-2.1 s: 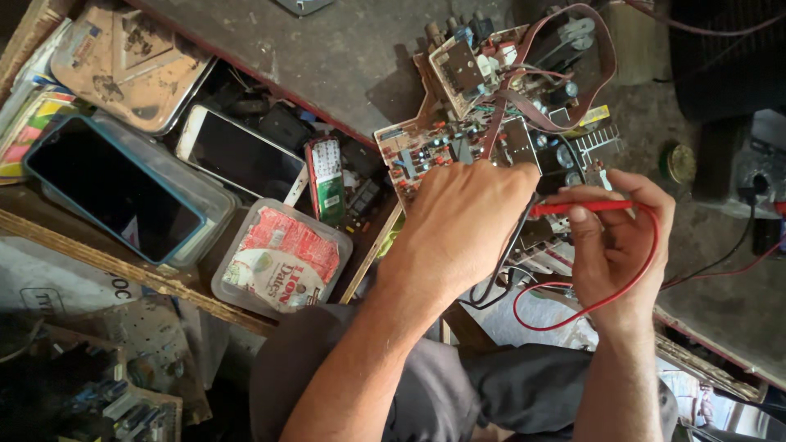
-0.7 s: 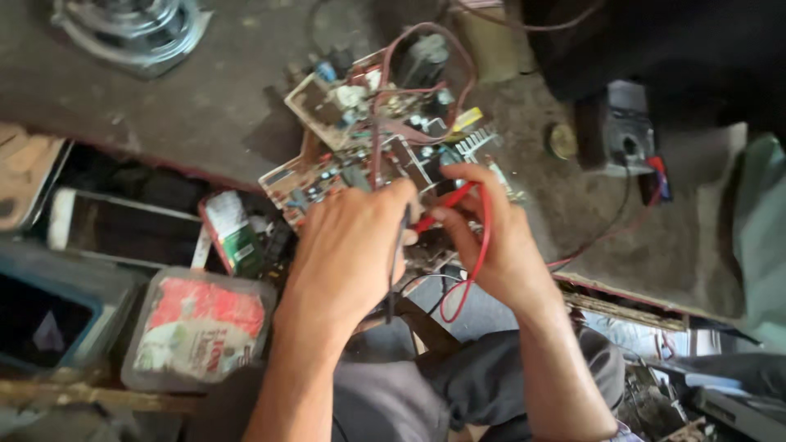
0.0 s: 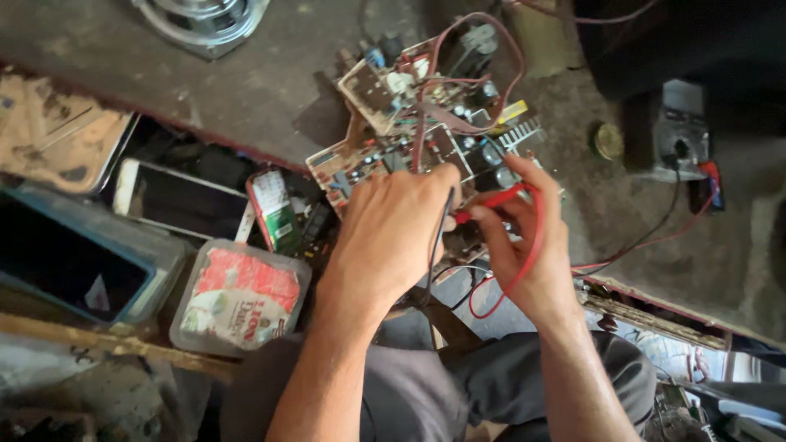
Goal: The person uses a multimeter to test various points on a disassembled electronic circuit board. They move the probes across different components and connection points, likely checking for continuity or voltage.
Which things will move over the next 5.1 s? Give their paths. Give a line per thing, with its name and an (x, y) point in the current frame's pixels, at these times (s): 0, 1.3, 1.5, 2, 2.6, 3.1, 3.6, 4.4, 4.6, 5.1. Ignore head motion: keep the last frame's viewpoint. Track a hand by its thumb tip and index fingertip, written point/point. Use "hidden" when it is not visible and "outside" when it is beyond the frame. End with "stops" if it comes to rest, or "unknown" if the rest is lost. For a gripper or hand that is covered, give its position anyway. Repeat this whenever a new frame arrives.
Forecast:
red multimeter probe: (488, 203) (456, 276) (457, 278) (454, 276) (460, 279) (452, 261) (565, 261) (550, 254) (548, 253) (539, 231)
black multimeter probe: (451, 196) (456, 173) (457, 173) (457, 174) (450, 183) (451, 181) (443, 168) (438, 167) stops
left hand: (440, 214)/(445, 199) (438, 186)/(437, 175) (438, 188)/(436, 178) (438, 190)/(436, 183) (440, 214)/(444, 191) (443, 210)/(442, 192) (437, 187)/(440, 165) (422, 176)/(423, 166) (424, 173)/(425, 165) (417, 177)/(422, 165)
right hand: (484, 212)/(523, 162) (459, 287)/(458, 295) (461, 284)/(457, 291) (449, 271)/(455, 279) (458, 271)/(452, 274) (453, 262)/(459, 269) (562, 268)/(587, 266) (551, 259)/(574, 257) (550, 258)/(571, 254) (543, 239)/(557, 236)

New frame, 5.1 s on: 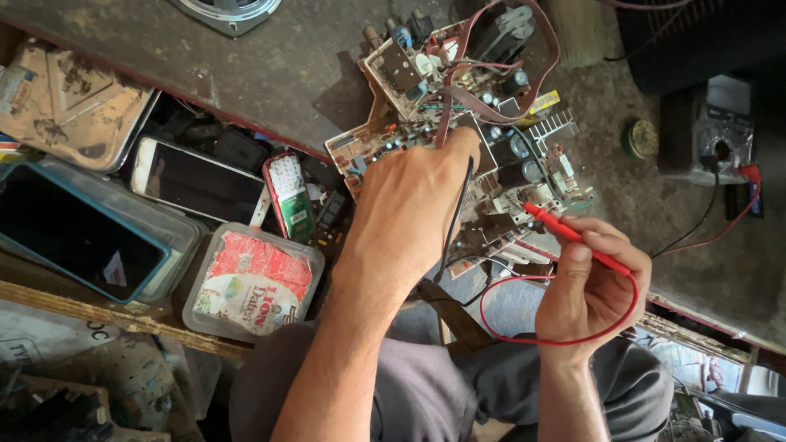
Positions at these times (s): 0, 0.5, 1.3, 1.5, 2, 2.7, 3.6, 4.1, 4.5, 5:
red multimeter probe: (572, 236) (569, 231) (505, 206) (508, 207) (503, 209) (497, 210) (512, 211) (515, 210) (515, 206) (514, 200)
left hand: (449, 173)/(455, 160) (451, 175)/(455, 162) (453, 172)/(448, 164) (451, 194)/(459, 162) (452, 189)/(462, 160) (444, 180)/(457, 154) (454, 165)/(453, 152) (455, 164)/(451, 156) (453, 165)/(454, 154) (447, 175)/(451, 157)
right hand: (577, 244)/(591, 242) (575, 237)/(584, 236) (508, 210)/(517, 200) (507, 209)/(516, 199) (498, 211)/(505, 199) (497, 209)/(505, 200) (514, 216)/(528, 208) (518, 214)/(531, 205) (519, 208)/(531, 199) (519, 198)/(530, 192)

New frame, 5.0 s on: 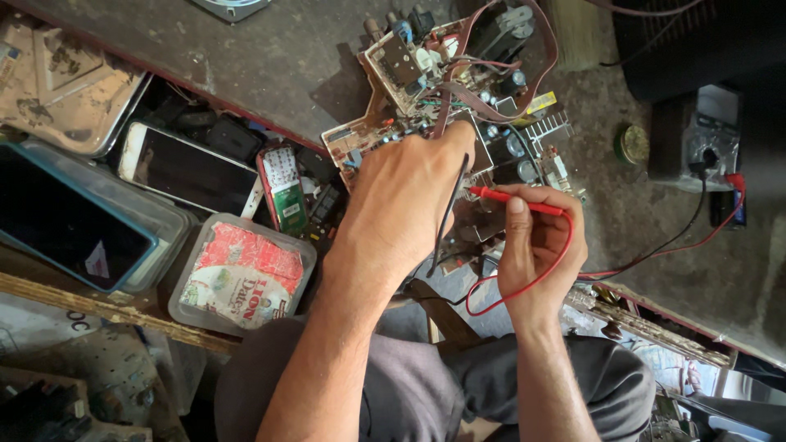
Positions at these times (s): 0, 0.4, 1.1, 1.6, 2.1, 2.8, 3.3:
red multimeter probe: (511, 200) (510, 197) (508, 196) (503, 196) (587, 251) (588, 239) (513, 198)
black multimeter probe: (465, 161) (464, 160) (461, 160) (456, 161) (476, 184) (539, 222) (671, 338)
left hand: (445, 173)/(450, 155) (449, 164)/(449, 153) (445, 192)/(456, 158) (439, 186)/(454, 158) (505, 208)/(489, 180) (548, 254)/(579, 195) (512, 205)/(535, 188)
right hand: (516, 199)/(527, 193) (511, 194)/(522, 189) (506, 195)/(514, 189) (498, 194)/(505, 189) (592, 254)/(600, 245) (574, 229)/(571, 218) (678, 336)/(636, 280)

